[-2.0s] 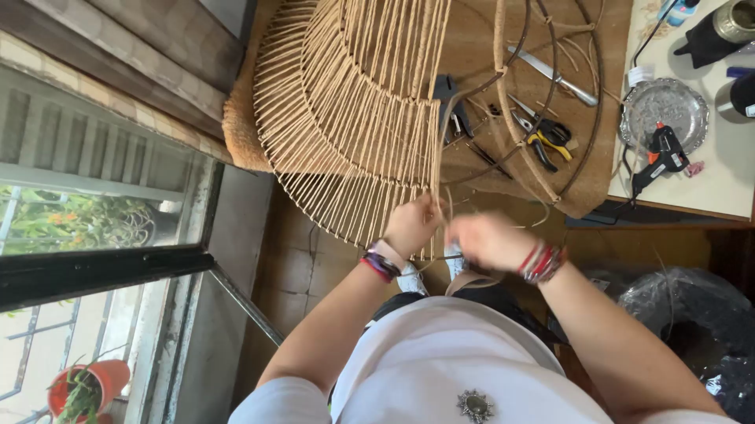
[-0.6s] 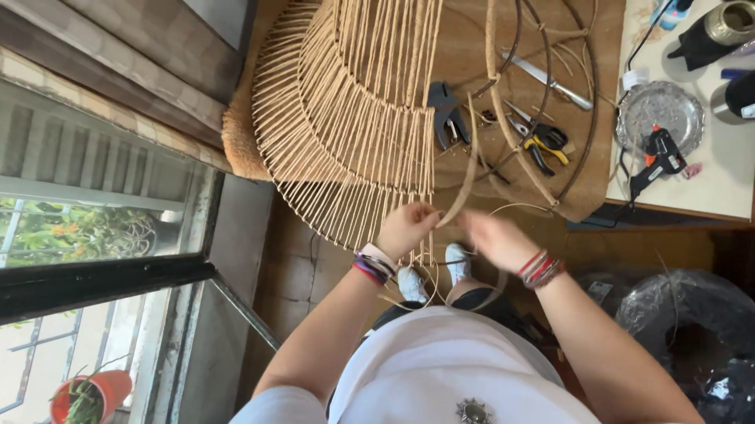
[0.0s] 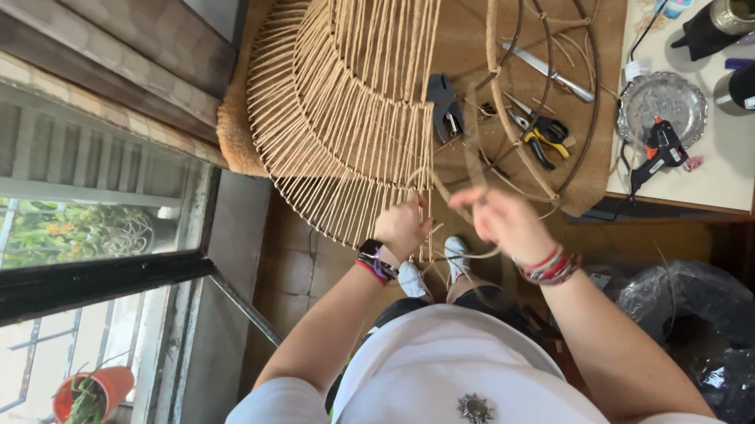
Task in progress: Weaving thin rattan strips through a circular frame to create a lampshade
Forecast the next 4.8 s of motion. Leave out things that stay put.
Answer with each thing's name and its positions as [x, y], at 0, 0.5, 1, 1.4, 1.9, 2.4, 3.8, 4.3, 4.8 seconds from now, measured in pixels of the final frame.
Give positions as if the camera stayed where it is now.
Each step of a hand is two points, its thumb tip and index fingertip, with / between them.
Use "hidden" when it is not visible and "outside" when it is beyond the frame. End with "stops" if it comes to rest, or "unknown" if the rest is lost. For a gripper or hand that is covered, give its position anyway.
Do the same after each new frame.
long loose rattan strand: [454, 203] [490, 218] [463, 186] [479, 204] [481, 184] [446, 110] [442, 177] [458, 204] [473, 178]
left hand: [432, 226]/[421, 214] [440, 196]/[434, 229] [414, 210]/[424, 174] [453, 158]/[440, 125] [464, 137]/[463, 136] outside [454, 172]/[453, 173] [444, 181]/[469, 181] [461, 191]/[455, 190]
right hand: [481, 205]/[454, 195] [470, 257]/[467, 231] [486, 253]/[490, 258] [463, 83]/[450, 83] [440, 43]/[435, 42] outside/[455, 24] [464, 218]/[457, 219] [491, 251]/[495, 258] [479, 219]/[464, 210]

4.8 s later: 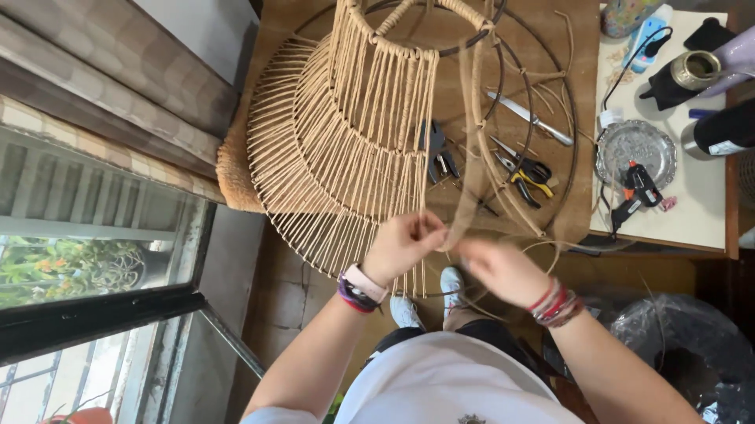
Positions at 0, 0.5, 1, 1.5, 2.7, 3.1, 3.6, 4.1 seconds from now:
long loose rattan strand: [460, 224] [487, 248] [534, 219] [443, 189] [485, 215] [473, 222] [429, 146] [465, 156]
left hand: [449, 236]/[443, 234] [434, 233]/[415, 217] [432, 218]/[416, 214] [440, 215]/[445, 237] [419, 175]/[434, 145] [445, 127]/[447, 127] [433, 9]/[430, 32] [455, 196]/[457, 201]
right hand: [467, 262]/[453, 252] [497, 222]/[457, 204] [521, 220]/[465, 224] [472, 174]/[471, 130] [482, 148]/[465, 135] [427, 103]/[430, 106] [429, 103]/[425, 89] [481, 114]/[452, 129]

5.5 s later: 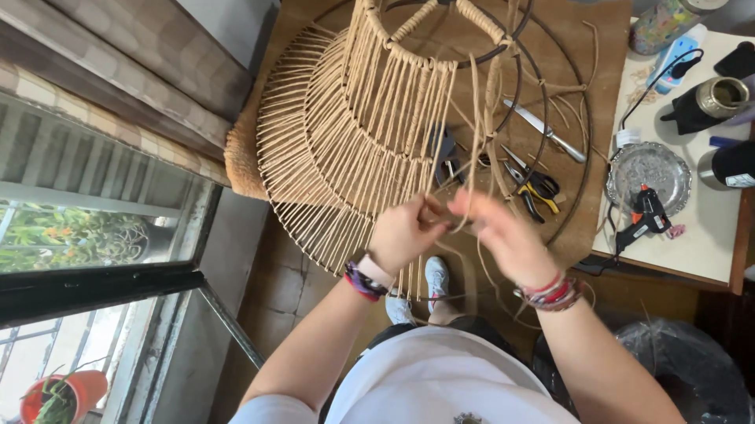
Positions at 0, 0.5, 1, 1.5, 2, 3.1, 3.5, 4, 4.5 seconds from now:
long loose rattan strand: [467, 212] [469, 193] [471, 175] [425, 118] [445, 109] [445, 136] [459, 184] [439, 200] [445, 189]
left hand: [454, 228]/[435, 217] [451, 223]/[443, 214] [434, 198]/[454, 190] [432, 180]/[443, 186] [435, 178]/[443, 190] [435, 184]/[448, 193] [457, 206]/[441, 237] [444, 199]/[453, 202] [436, 199]/[437, 232]
right hand: [480, 224]/[453, 209] [487, 162]/[449, 150] [478, 195]/[476, 209] [469, 60]/[449, 117] [462, 104]/[458, 105] [464, 172]/[462, 171] [466, 233]/[450, 213] [454, 222]/[442, 220] [451, 228]/[458, 230]

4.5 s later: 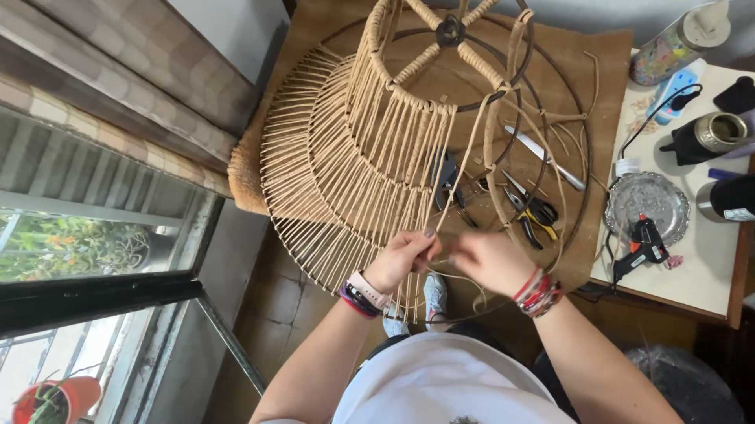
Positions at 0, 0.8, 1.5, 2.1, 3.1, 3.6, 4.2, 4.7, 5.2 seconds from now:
long loose rattan strand: [446, 218] [479, 256] [489, 281] [489, 273] [477, 251] [464, 264] [455, 259] [479, 247] [453, 204]
left hand: [437, 228]/[436, 260] [434, 206]/[442, 211] [437, 199]/[453, 210] [465, 185]/[468, 188] [445, 290]/[430, 291] [445, 291]/[429, 295] [447, 277]/[438, 289] [429, 272]/[434, 266] [427, 258]/[425, 255]
right hand: [451, 257]/[457, 259] [492, 202]/[495, 201] [432, 190]/[437, 184] [443, 165]/[444, 159] [456, 286]/[443, 282] [442, 266]/[432, 265] [451, 234]/[442, 219] [476, 266]/[485, 268] [470, 244]/[476, 230]

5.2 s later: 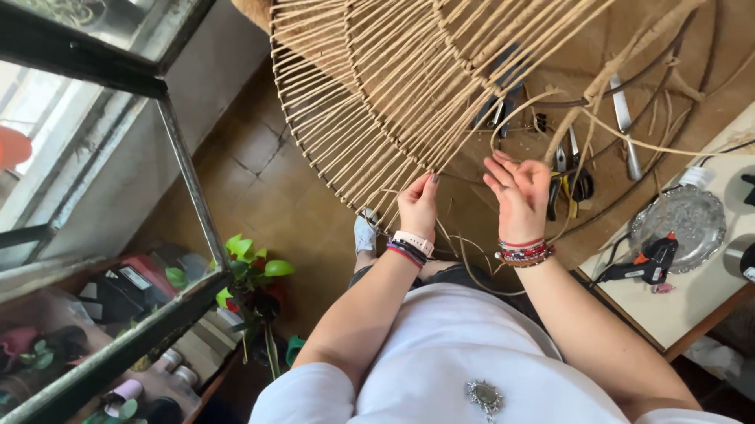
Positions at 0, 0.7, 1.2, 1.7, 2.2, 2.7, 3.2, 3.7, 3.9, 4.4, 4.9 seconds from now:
long loose rattan strand: [501, 127] [519, 120] [578, 216] [469, 204] [439, 218] [449, 251] [462, 199] [458, 199] [459, 198] [455, 203] [444, 221]
left hand: [437, 176]/[436, 171] [450, 161]/[454, 159] [434, 187]/[446, 197] [425, 237]/[411, 240] [410, 227]/[419, 226] [389, 244]/[391, 247] [395, 238]/[396, 240] [397, 239]/[400, 243] [397, 240]/[399, 243] [408, 208]/[412, 207] [396, 240]/[406, 245]
right hand: [502, 185]/[519, 171] [466, 143]/[464, 137] [576, 254]/[552, 253] [435, 227]/[429, 218] [419, 297]/[411, 288] [387, 257]/[371, 232] [441, 241]/[458, 211] [428, 230]/[427, 209] [428, 227]/[424, 212] [394, 226]/[399, 225] [434, 272]/[427, 270]

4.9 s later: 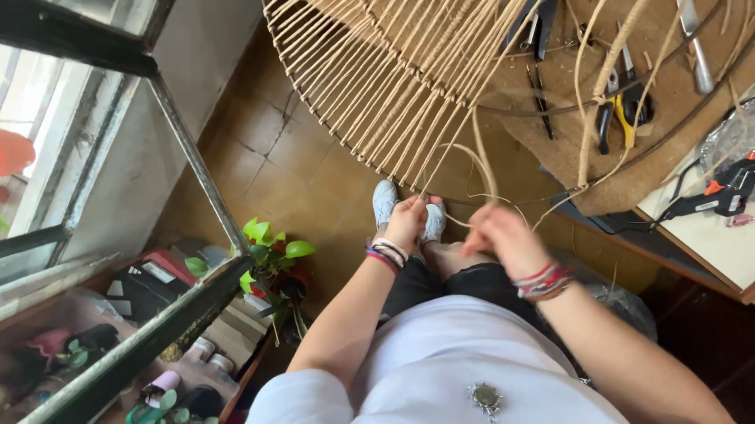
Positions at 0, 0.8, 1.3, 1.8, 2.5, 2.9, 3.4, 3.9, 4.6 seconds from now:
long loose rattan strand: [481, 165] [465, 161] [545, 135] [559, 96] [555, 135] [560, 126] [535, 124] [542, 119] [549, 119]
small black binder clip: [585, 33] [585, 33] [585, 33] [585, 33] [585, 33] [585, 33] hidden hidden [747, 123]
left hand: [426, 195]/[438, 201] [438, 158]/[442, 170] [454, 200]/[446, 212] [494, 112]/[494, 104] [499, 172]/[497, 169] [482, 161]/[480, 161] [497, 157]/[496, 160] [503, 152]/[500, 157] [497, 158]/[498, 157]
right hand: [476, 222]/[468, 222] [443, 211]/[426, 199] [489, 118]/[496, 123] [519, 68]/[509, 70] [526, 104]/[501, 130] [570, 166]/[562, 157] [626, 49]/[612, 49] [577, 43]/[575, 51] [741, 143]/outside

